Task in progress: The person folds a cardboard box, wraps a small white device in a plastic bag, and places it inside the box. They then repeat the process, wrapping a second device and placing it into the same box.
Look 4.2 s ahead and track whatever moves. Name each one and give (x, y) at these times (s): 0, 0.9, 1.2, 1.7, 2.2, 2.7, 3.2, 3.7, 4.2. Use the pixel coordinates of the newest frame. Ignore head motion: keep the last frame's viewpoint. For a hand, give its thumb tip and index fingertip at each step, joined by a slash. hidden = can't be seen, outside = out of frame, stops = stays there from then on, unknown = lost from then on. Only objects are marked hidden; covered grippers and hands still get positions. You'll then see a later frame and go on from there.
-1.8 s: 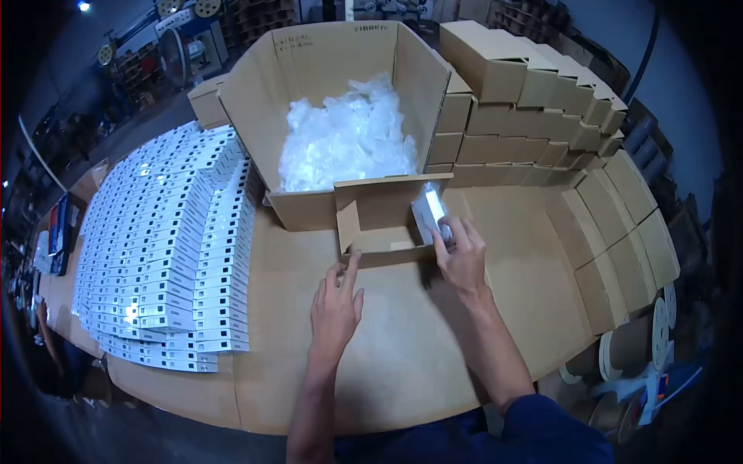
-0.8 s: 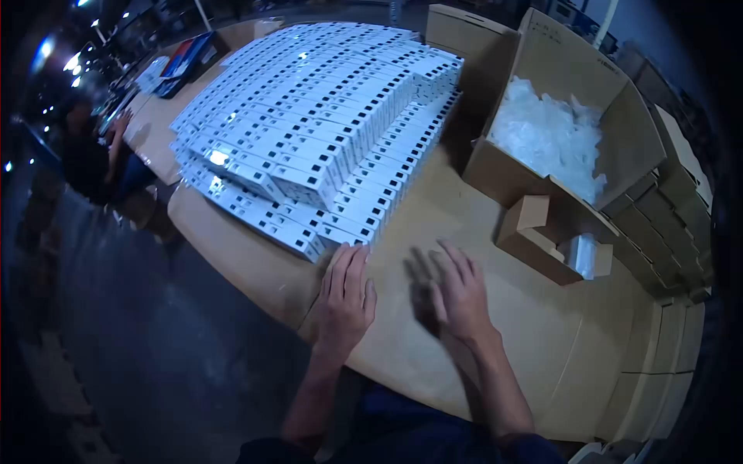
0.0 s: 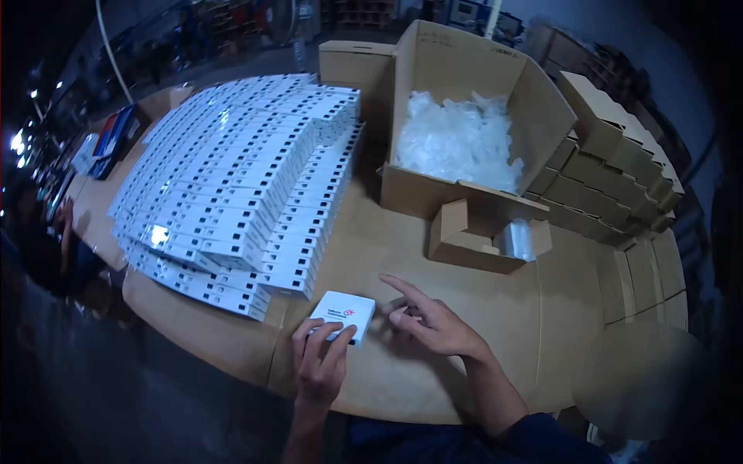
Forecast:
small white square device: (342, 317) (545, 111) (530, 107) (509, 150) (523, 271) (506, 274) (495, 303) (504, 283) (505, 299)
clear plastic bag: hidden hidden (479, 128) (480, 167) (473, 270) (470, 296) (470, 297) (478, 284) (466, 299)
left hand: (344, 345)/(352, 330) (495, 175)/(494, 167) (480, 110)/(472, 110) (467, 139)/(463, 139) (455, 268)/(460, 254) (452, 282)/(452, 291) (435, 275)/(440, 278) (487, 293)/(481, 280) (453, 274)/(429, 240)
right hand: (394, 318)/(384, 279) (546, 117)/(537, 111) (518, 116)/(517, 103) (496, 172)/(500, 166) (486, 300)/(499, 283) (498, 290)/(492, 291) (482, 320)/(478, 304) (484, 306)/(494, 298) (487, 316)/(491, 313)

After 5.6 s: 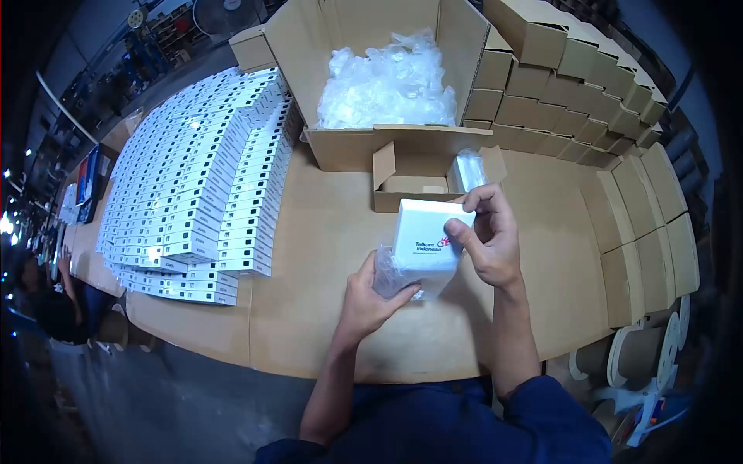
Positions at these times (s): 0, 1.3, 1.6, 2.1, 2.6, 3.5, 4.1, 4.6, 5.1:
small white square device: (430, 242) (397, 269) (405, 269) (404, 262) (403, 265) (459, 175) (458, 165) (454, 169) (458, 174)
clear plastic bag: (405, 274) (397, 269) (405, 266) (402, 260) (403, 263) (459, 172) (458, 164) (454, 169) (458, 174)
left hand: (418, 287)/(402, 255) (355, 264)/(373, 247) (382, 268)/(381, 243) (374, 250)/(385, 246) (364, 244)/(359, 229) (376, 235)/(374, 193) (375, 229)/(379, 189) (350, 255)/(341, 220) (254, 291)/(232, 267)
right hand: (445, 225)/(464, 210) (428, 261)/(437, 266) (437, 249)/(443, 253) (441, 263)/(439, 239) (422, 276)/(418, 254) (476, 203)/(480, 193) (462, 183)/(467, 177) (463, 191)/(465, 182) (281, 276)/(253, 255)

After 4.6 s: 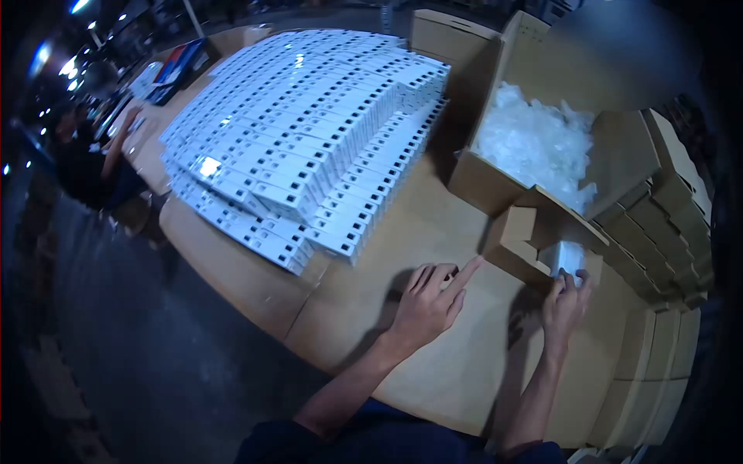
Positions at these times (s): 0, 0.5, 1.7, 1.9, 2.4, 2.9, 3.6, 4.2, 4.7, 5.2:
small white square device: (331, 251) (332, 249) (512, 257) (587, 188) (615, 134) (575, 163) (521, 294) (547, 295) (552, 310) (531, 303)
clear plastic bag: hidden hidden hidden hidden (557, 121) (557, 149) (511, 309) (505, 307) (517, 290) (507, 320)
left hand: (459, 296)/(475, 263) (339, 280)/(333, 248) (497, 288)/(512, 276) (543, 182)/(548, 175) (562, 117)/(559, 111) (549, 116)/(548, 116) (523, 270)/(526, 244) (502, 285)/(500, 279) (510, 306)/(508, 287) (488, 311)/(491, 313)
right hand: (562, 281)/(566, 273) (378, 279)/(362, 247) (535, 264)/(525, 254) (600, 204)/(595, 190) (613, 139)/(611, 129) (578, 170)/(579, 174) (515, 323)/(521, 312) (534, 323)/(539, 320) (533, 328)/(540, 329) (529, 327)/(527, 320)

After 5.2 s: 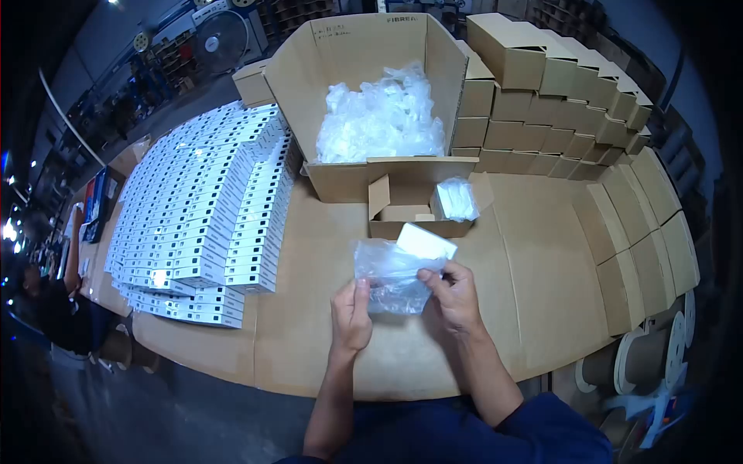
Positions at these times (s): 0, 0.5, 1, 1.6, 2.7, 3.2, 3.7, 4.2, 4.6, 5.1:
small white square device: (424, 252) (438, 252) (445, 250) (442, 238) (392, 257) (378, 257) (383, 279) (381, 289) stops
clear plastic bag: (392, 278) (391, 284) (395, 299) (389, 293) (401, 298) (385, 283) stops
left hand: (366, 280)/(378, 280) (403, 300)/(387, 272) (410, 310)/(396, 283) (402, 305)/(385, 278) (382, 291)/(384, 271) (352, 281)/(365, 263) (344, 283)/(360, 262) (349, 290)/(361, 264) (368, 287)/(373, 277) (352, 272)/(366, 279)
right hand: (417, 274)/(416, 268) (419, 291)/(430, 271) (431, 306)/(433, 280) (433, 297)/(439, 264) (435, 276)/(382, 246) (413, 271)/(414, 260) (419, 274)/(417, 267) (401, 280)/(392, 278) (399, 281)/(396, 272) (405, 287)/(406, 265)

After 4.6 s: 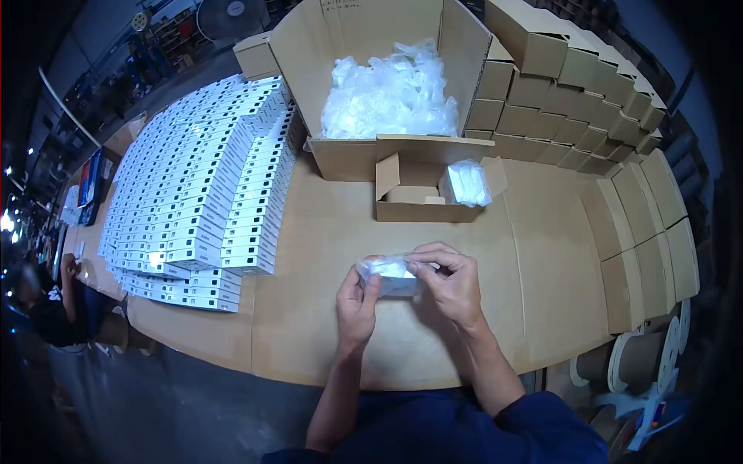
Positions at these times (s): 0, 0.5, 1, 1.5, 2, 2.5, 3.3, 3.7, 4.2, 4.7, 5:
small white square device: (391, 276) (395, 277) (401, 289) (406, 283) (402, 276) (459, 166) (448, 180) stops
clear plastic bag: (389, 275) (393, 271) (399, 284) (405, 279) (397, 277) (458, 163) (448, 180) stops
small white square device: hidden hidden hidden hidden hidden (245, 266) (245, 266) (245, 266) (242, 264) (271, 283) (340, 196)
left hand: (375, 273)/(381, 262) (358, 257)/(373, 264) (370, 259)/(363, 250) (394, 296)/(388, 265) (395, 280)/(387, 244) (385, 238)/(384, 198) (383, 238)/(380, 198) (290, 286)/(263, 252) (258, 288)/(246, 265) (279, 307)/(277, 293) (347, 238)/(353, 223)
right hand: (409, 268)/(406, 258) (415, 275)/(417, 252) (417, 300)/(411, 276) (418, 293)/(415, 270) (431, 288)/(425, 274) (471, 184)/(478, 180) (449, 191)/(450, 189) (373, 221)/(359, 197) (275, 255)/(249, 249) (296, 262)/(276, 231) (350, 207)/(330, 198)

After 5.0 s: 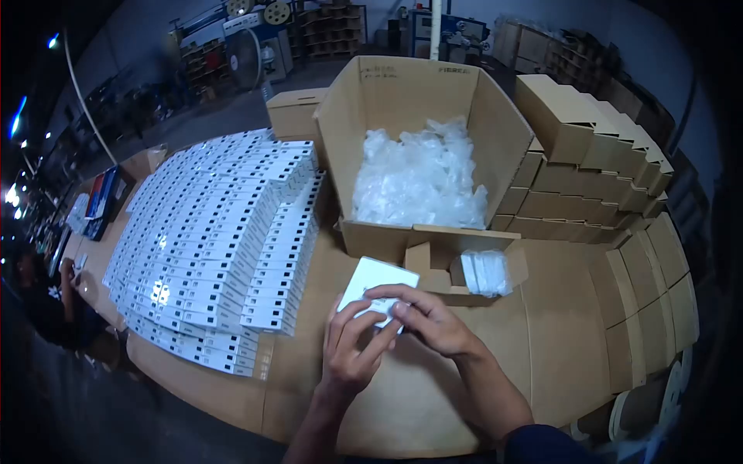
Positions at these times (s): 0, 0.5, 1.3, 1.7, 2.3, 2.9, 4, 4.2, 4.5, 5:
small white square device: (378, 291) (473, 150) (431, 188) (459, 294) (461, 328) (451, 318) (466, 341) (459, 327) (484, 308) (453, 298)
clear plastic bag: hidden (415, 146) (395, 198) (432, 333) (411, 336) (429, 348) (423, 339) (429, 346) (419, 348) (414, 351)
left hand: (384, 332)/(394, 322) (406, 151)/(414, 139) (405, 222)/(392, 228) (416, 336)/(418, 306) (381, 321)/(379, 315) (407, 339)/(384, 336) (428, 356)/(411, 331) (440, 366)/(421, 338) (430, 363)/(409, 338) (425, 364)/(406, 337)
right hand: (392, 308)/(371, 295) (465, 172)/(455, 161) (407, 214)/(419, 215) (447, 330)/(452, 325) (454, 352)/(457, 353) (443, 347)/(446, 336) (451, 362)/(451, 362) (453, 352)/(450, 354) (464, 340)/(467, 326) (441, 347)/(445, 337)

